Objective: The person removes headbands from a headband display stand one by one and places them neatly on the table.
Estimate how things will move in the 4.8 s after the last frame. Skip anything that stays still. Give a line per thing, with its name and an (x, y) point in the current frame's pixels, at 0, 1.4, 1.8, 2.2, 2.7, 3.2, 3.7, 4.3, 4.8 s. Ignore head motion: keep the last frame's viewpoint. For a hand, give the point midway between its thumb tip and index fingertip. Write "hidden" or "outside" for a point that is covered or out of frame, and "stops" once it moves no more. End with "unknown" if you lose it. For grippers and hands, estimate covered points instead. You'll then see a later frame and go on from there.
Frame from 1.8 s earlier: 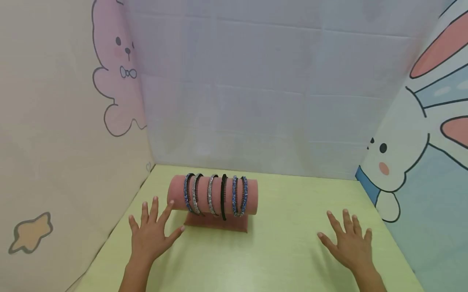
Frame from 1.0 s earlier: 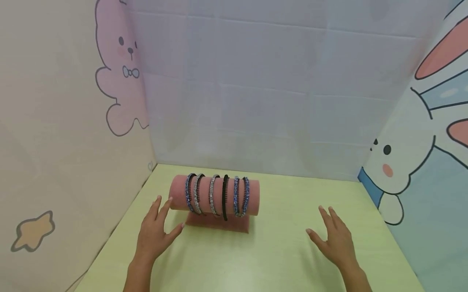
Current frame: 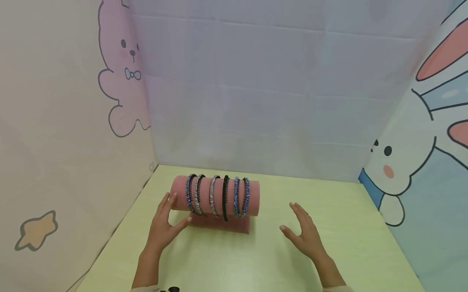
left hand: (182, 206) (181, 194) stops
right hand: (285, 216) (259, 199) (255, 193) (250, 190) (243, 187) (243, 190) (243, 194) (246, 193) (249, 194)

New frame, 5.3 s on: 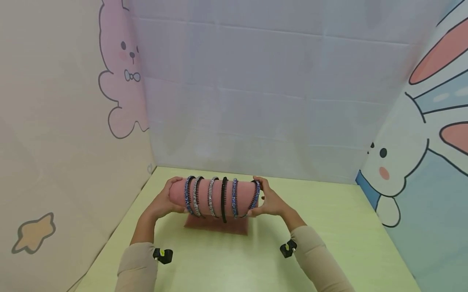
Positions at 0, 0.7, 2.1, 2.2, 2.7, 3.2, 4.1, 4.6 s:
blue rhinestone headband: (257, 197) (260, 197) (272, 203) (272, 203) (274, 204) (275, 205) (275, 208) (275, 211)
right hand: (250, 194) (253, 194) (269, 199) (269, 198) (274, 198) (276, 196) (274, 200) (273, 201)

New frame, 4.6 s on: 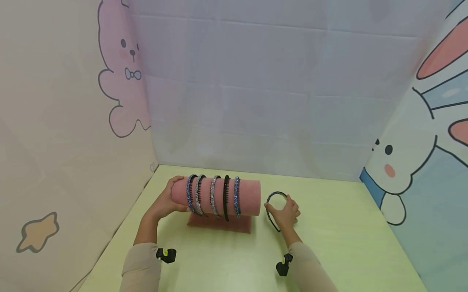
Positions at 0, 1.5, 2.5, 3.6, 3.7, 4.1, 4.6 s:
right hand: (275, 200) (271, 209) (281, 206) (274, 196) (272, 195) (267, 191) (257, 189)

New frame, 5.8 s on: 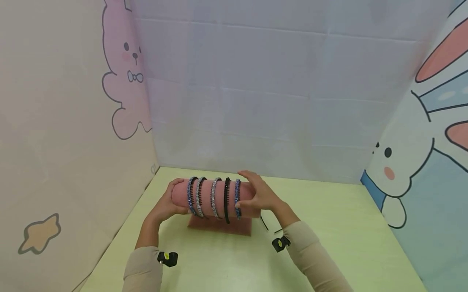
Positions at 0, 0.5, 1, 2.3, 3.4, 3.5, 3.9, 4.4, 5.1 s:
blue rhinestone headband: (238, 199) (237, 198) (236, 198) (246, 198) (251, 197) (252, 197) (254, 197) stops
right hand: (237, 188) (233, 190) (234, 194) (240, 194) (246, 193) (246, 192) (250, 191) stops

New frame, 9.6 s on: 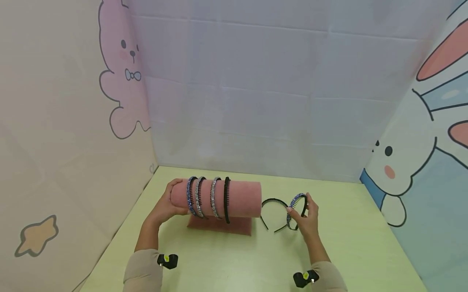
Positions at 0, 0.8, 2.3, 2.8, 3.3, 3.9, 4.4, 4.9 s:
blue rhinestone headband: (297, 211) (304, 217) (310, 215) (310, 217) (307, 218) stops
right hand: (297, 201) (305, 207) (310, 204) (307, 208) (303, 210) (304, 211) (311, 207) (305, 206)

